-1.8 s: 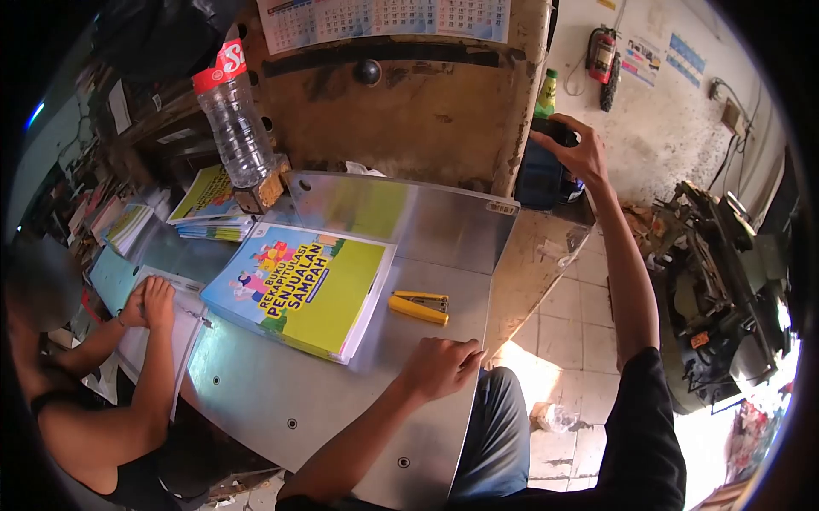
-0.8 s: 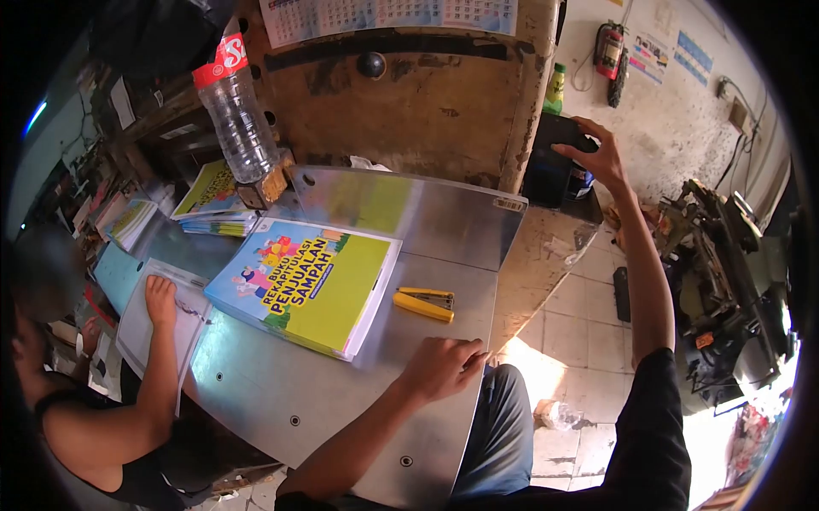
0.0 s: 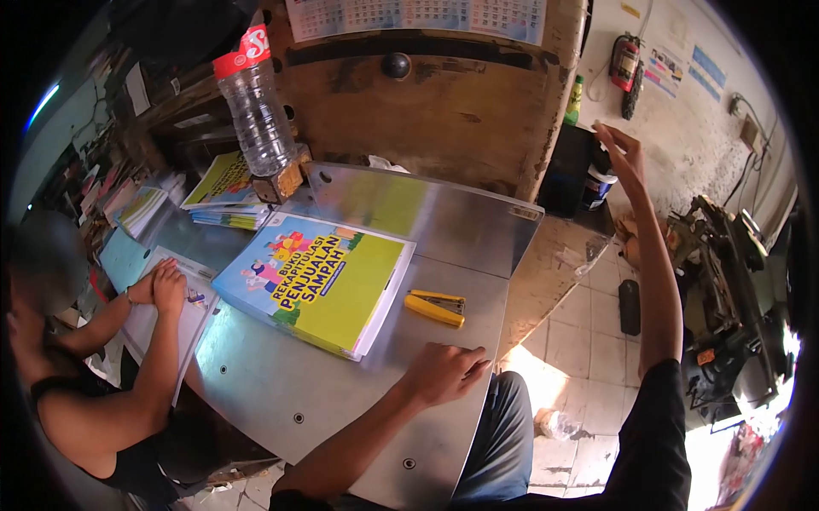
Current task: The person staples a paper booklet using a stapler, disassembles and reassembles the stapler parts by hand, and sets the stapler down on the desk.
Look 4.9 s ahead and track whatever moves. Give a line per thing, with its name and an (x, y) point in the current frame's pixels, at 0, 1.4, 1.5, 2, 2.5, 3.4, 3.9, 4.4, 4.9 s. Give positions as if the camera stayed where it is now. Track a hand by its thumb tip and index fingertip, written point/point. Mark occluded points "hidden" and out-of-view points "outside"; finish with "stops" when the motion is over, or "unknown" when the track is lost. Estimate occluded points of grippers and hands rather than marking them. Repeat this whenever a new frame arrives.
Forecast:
left hand: (486, 366)/(474, 366) outside outside outside/(322, 486) outside/(431, 506) outside/(491, 471) outside/(485, 489) outside/(492, 485) (507, 458)/(546, 418)
right hand: (599, 130)/(596, 125) (611, 167)/(618, 158) (608, 168)/(618, 154) (587, 168)/(605, 156) (588, 185)/(603, 157) (584, 185)/(597, 154) (590, 184)/(605, 155) stops

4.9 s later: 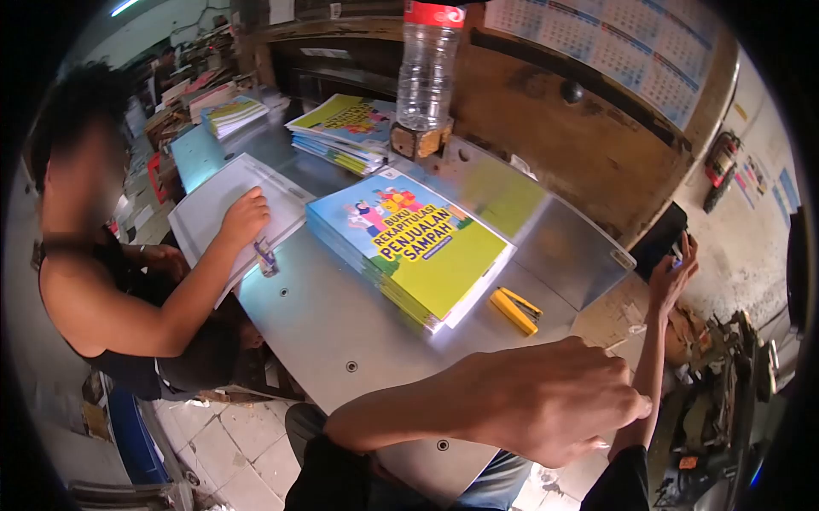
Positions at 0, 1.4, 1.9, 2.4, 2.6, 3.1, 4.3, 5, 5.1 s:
blue and green booklet: (343, 120) (343, 120) (338, 123) (242, 107) (236, 175) (433, 416) (367, 443) (354, 440) (355, 441)
left hand: (600, 438)/(644, 404) (365, 134)/(364, 145) (315, 117)/(301, 118) (168, 41)/(170, 41) unknown
right hand: (675, 259)/(689, 234) (422, 401)/(439, 394) (420, 399)/(429, 393) (424, 400)/(442, 400) (466, 363)/(462, 374) (542, 405)/(494, 390) (702, 222)/(705, 217) (702, 221)/(702, 217) (719, 228)/(718, 224)

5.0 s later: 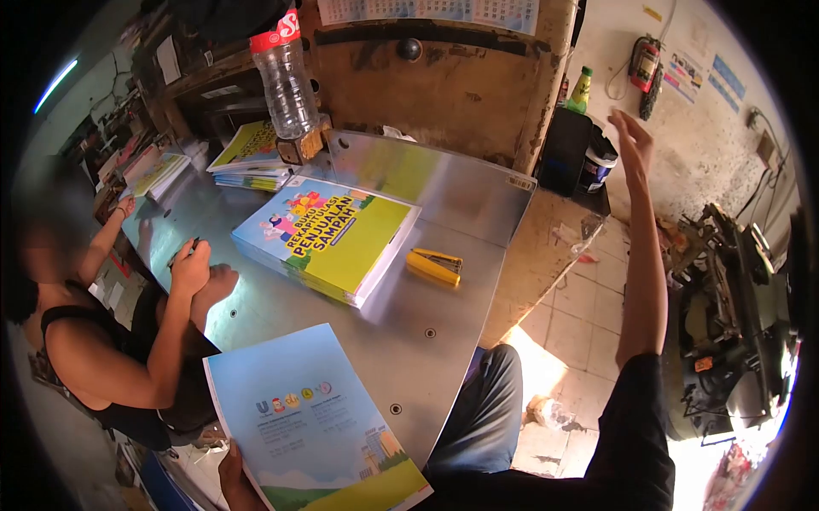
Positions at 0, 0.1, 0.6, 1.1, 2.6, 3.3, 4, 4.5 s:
blue and green booklet: (314, 422) (310, 421) (299, 437) (265, 418) (319, 473) (364, 427) (368, 417) hidden
left hand: (225, 446)/(247, 433) (225, 447)/(248, 433) (228, 442)/(252, 435) (308, 435)/(316, 413) (296, 441)/(305, 401) (265, 427)/(248, 409) (400, 428)/(383, 393) unknown
right hand: (607, 118)/(609, 115) (628, 117)/(628, 115) (313, 471)/(312, 374) (333, 491)/(299, 411) (320, 502)/(299, 357) (499, 389)/(493, 375) (426, 275)/(433, 243) (568, 202)/(577, 195)

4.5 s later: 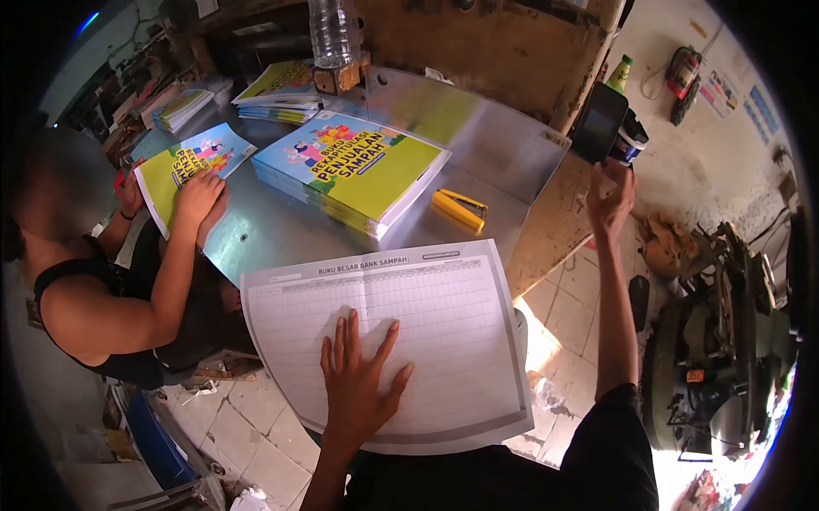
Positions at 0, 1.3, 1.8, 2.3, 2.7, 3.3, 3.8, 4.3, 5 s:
yellow stapler: (459, 210) (450, 202) (433, 329) stops
blue and green booklet: hidden (387, 361) (376, 361) (365, 367) (369, 361) (370, 363) (370, 360) (378, 355) (364, 359)
right hand: (599, 169)/(608, 164) (445, 206)/(448, 190) (422, 341)/(407, 322) (420, 338)/(402, 321) (420, 338)/(400, 322) (429, 340)/(404, 323) (420, 337)/(413, 316) (410, 333)/(413, 323) (418, 342)/(406, 325)

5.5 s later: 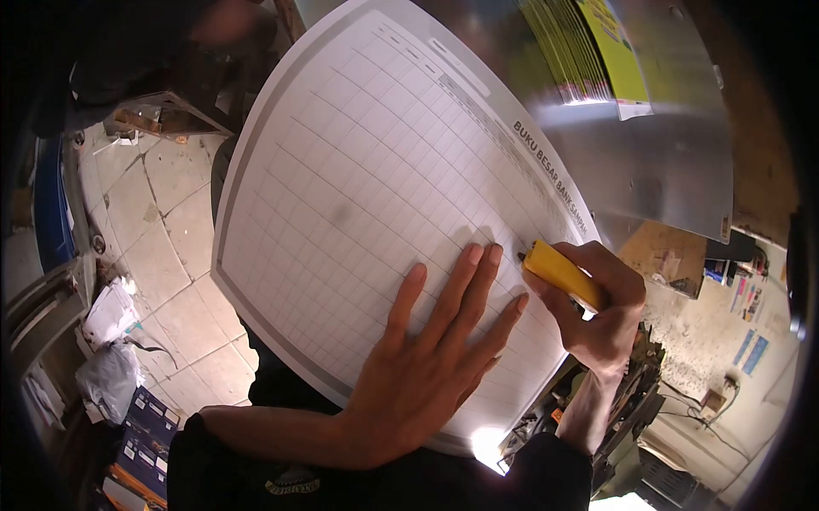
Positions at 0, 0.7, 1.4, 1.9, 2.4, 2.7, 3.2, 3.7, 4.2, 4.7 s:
yellow stapler: (562, 273) (546, 281) (554, 276) (539, 287) (519, 291) (505, 302) (610, 290) (613, 258) (627, 219) (627, 219)
blue and green booklet: (409, 236) (413, 234) (409, 230) (415, 227) (433, 227) (443, 230) (494, 279) (522, 270) (524, 261) (531, 261)
left hand: (491, 368)/(519, 305) (487, 373)/(514, 308) (489, 369)/(516, 306) (493, 368)/(512, 308) (488, 366)/(504, 324) (485, 365)/(497, 326) (508, 360)/(540, 309) (528, 311)/(562, 254) (529, 305)/(561, 250) (534, 306)/(561, 249)
right hand: (541, 278)/(552, 247) (542, 279)/(548, 252) (546, 280)/(545, 238) (535, 286)/(541, 249) (525, 295)/(535, 264) (520, 311)/(523, 282) (604, 291)/(640, 257) (611, 274)/(639, 243) (717, 267)/(740, 286) (719, 260)/(749, 276)

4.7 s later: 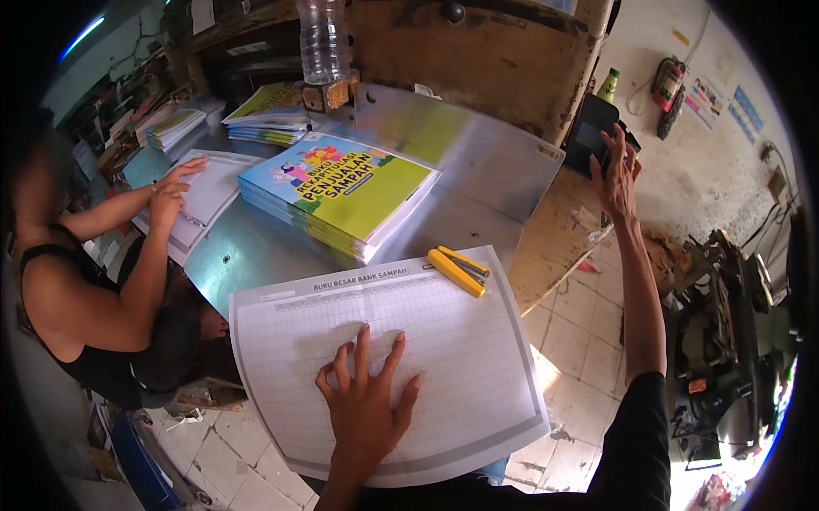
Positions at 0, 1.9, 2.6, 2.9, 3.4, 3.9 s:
yellow stapler: (458, 271) (458, 271) (458, 271) (458, 271) (458, 271) (437, 258)
right hand: (596, 160)/(618, 125) (603, 156)/(609, 125) (605, 159)/(618, 129) (604, 156)/(617, 126) (627, 157)/(638, 138) (434, 265)/(426, 254)

